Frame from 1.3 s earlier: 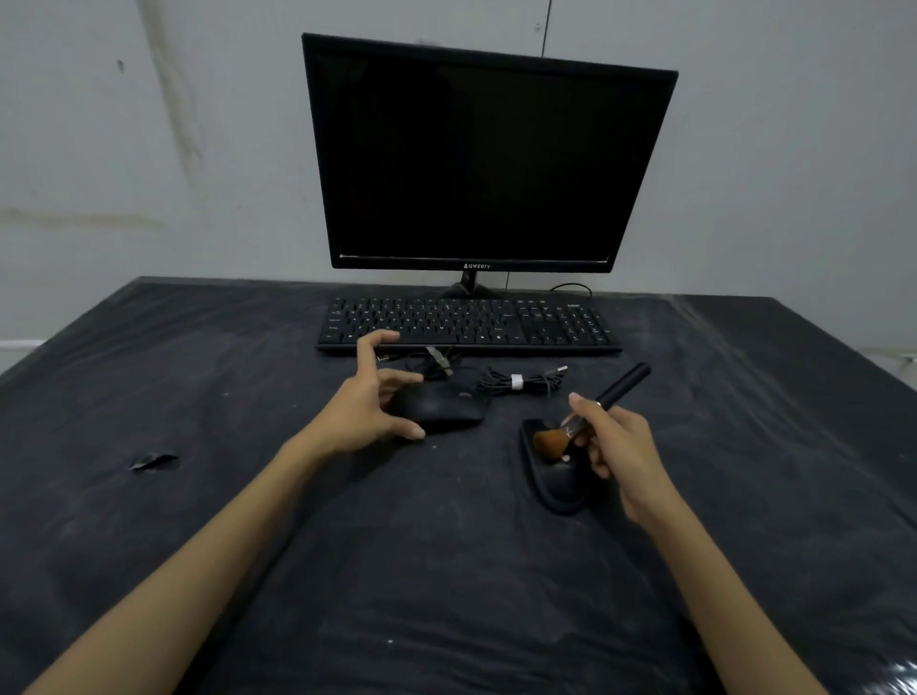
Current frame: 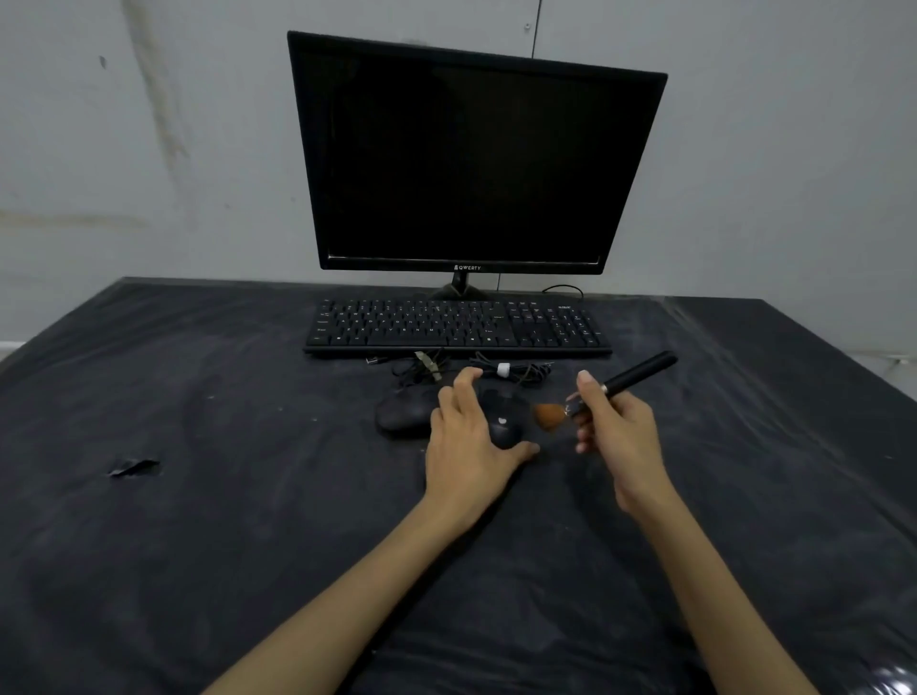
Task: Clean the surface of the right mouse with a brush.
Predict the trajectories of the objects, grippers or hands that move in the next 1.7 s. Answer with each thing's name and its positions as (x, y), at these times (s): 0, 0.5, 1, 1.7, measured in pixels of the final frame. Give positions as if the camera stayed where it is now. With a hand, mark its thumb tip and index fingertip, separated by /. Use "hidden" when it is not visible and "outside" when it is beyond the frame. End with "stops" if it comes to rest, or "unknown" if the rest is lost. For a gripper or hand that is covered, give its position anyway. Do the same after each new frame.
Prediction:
black-handled brush with brown bristles: (605, 391) (584, 392) (572, 417) hidden
left hand: (545, 446)/(478, 367) (530, 456)/(487, 382) (464, 453)/(428, 390) (461, 424)/(470, 401)
right hand: (582, 371)/(567, 401) (565, 374)/(560, 414) (548, 411)/(581, 440) (526, 416)/(529, 401)

